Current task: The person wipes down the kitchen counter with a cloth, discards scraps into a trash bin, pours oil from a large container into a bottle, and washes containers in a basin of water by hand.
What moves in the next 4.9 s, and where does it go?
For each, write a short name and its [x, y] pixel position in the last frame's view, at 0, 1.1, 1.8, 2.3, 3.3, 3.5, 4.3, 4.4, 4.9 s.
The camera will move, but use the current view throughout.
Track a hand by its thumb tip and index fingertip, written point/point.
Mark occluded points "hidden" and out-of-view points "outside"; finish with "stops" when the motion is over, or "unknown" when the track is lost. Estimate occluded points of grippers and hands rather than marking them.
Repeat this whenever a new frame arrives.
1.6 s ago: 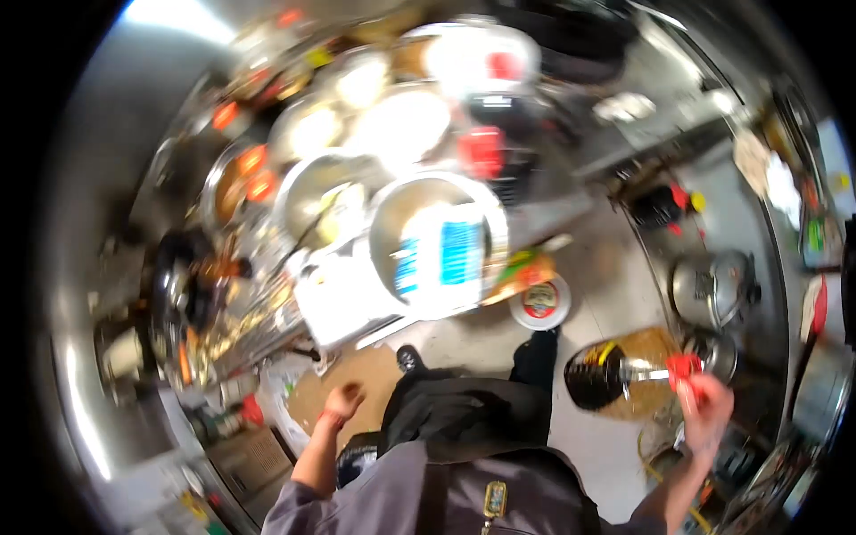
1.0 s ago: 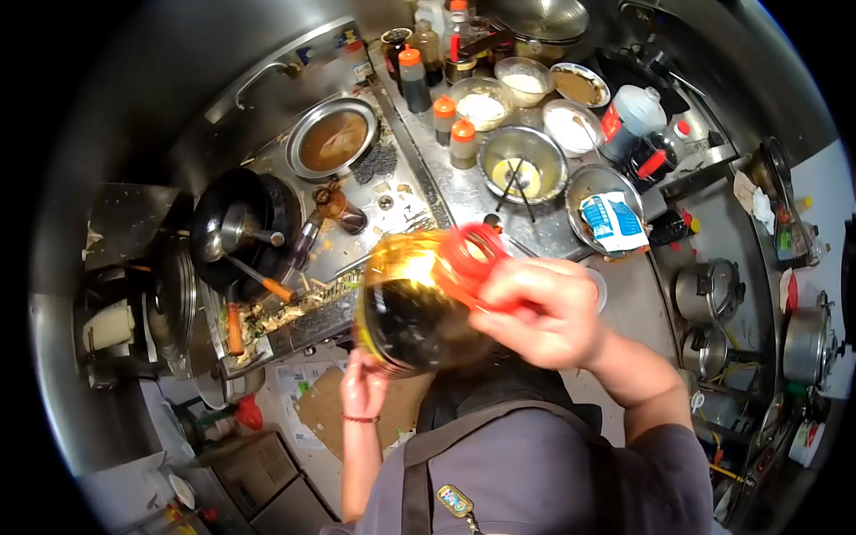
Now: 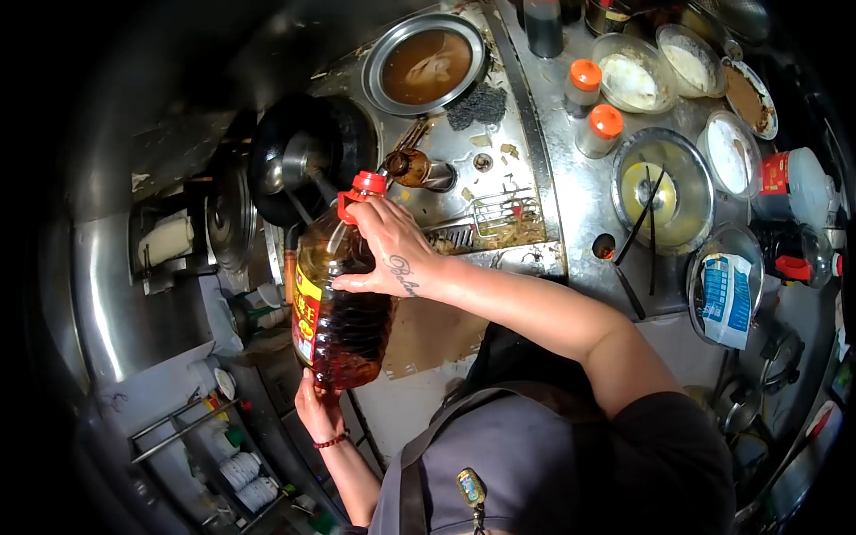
large plastic oil jug with red handle: [342, 292] [338, 278] [327, 280] [325, 278] [316, 280] [316, 281] [310, 279] stops
left hand: [303, 374]/[317, 365] [274, 365]/[291, 358] [258, 370]/[273, 363] [252, 364]/[267, 354] [240, 367]/[255, 357] [238, 368]/[252, 359] [228, 365]/[243, 360] stops
right hand: [342, 281]/[352, 214] [344, 251]/[366, 186] [338, 251]/[360, 185] [335, 251]/[361, 183] [329, 253]/[357, 188] [328, 252]/[357, 186] stops

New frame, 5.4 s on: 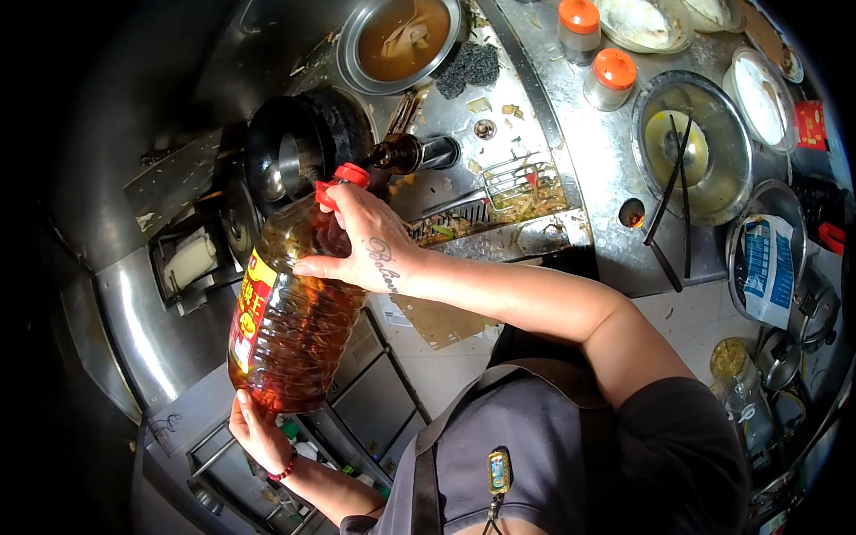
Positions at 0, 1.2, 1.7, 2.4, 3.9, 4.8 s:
large plastic oil jug with red handle: [296, 300] [294, 294] [298, 292] [366, 305] [819, 266] hidden
left hand: [237, 393]/[250, 381] [230, 388]/[243, 375] [233, 384]/[247, 372] [326, 364]/[349, 340] [683, 369]/[678, 377] [422, 334]/[419, 324]
right hand: [306, 272]/[326, 196] [308, 262]/[330, 185] [308, 261]/[332, 184] [366, 386]/[366, 371] [809, 286]/[815, 278] [476, 177]/[463, 158]

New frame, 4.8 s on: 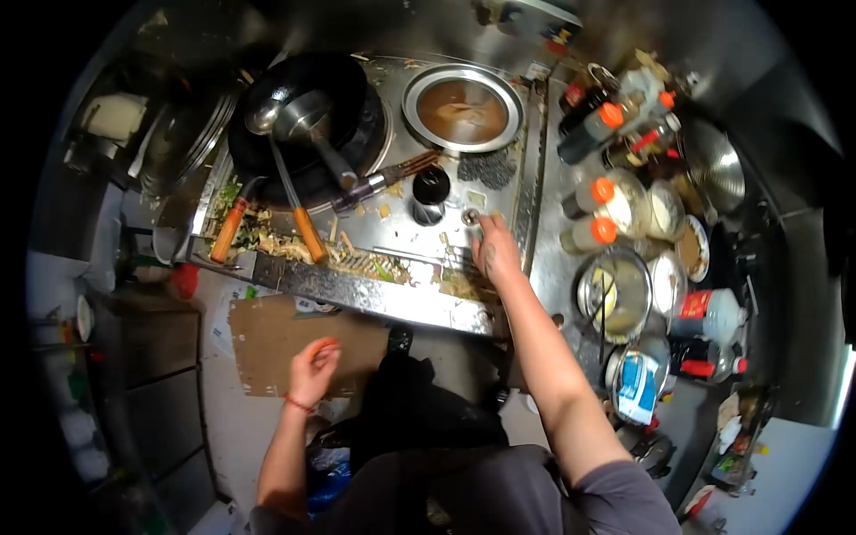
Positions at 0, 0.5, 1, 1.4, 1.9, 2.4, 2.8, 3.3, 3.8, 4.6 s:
small dark glass oil bottle: [429, 194] [429, 194] [429, 198] [440, 193] [448, 196] [447, 193] [576, 147] [598, 161] stops
small metal bottle cap: [471, 217] [451, 161] hidden hidden hidden [450, 178] [587, 127] [626, 144] stops
left hand: [337, 357]/[335, 346] [386, 300]/[381, 277] [449, 209]/[426, 170] [447, 206]/[430, 166] [450, 209]/[434, 169] [458, 199]/[445, 168] [582, 161]/[576, 127] [513, 130]/[499, 114] [444, 102]/[455, 103] [450, 112]/[457, 112]
right hand: [480, 246]/[481, 227] [457, 174]/[455, 149] [438, 176]/[431, 169] [441, 186]/[447, 163] [448, 175]/[449, 166] [451, 172]/[465, 145] [506, 274]/[521, 254] [490, 160]/[493, 148] [435, 96]/[442, 91] [445, 116]/[448, 111]

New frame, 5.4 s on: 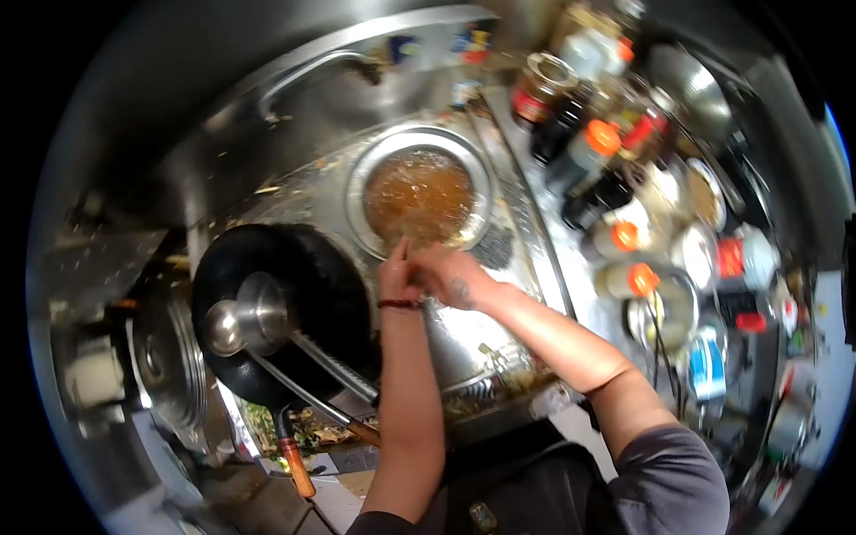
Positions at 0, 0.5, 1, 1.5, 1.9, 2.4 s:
wet beige dishcloth: [417, 249] [456, 319] [462, 348] [469, 385] hidden hidden
left hand: [400, 240]/[420, 239] [456, 322]/[471, 300] [489, 360]/[485, 359] [478, 390]/[487, 385] [457, 361]/[462, 368] [483, 342]/[485, 346]
right hand: [422, 275]/[411, 265] [500, 287]/[460, 275] [445, 320]/[444, 311] [493, 381]/[473, 374] [419, 335]/[421, 329] [470, 400]/[470, 381]

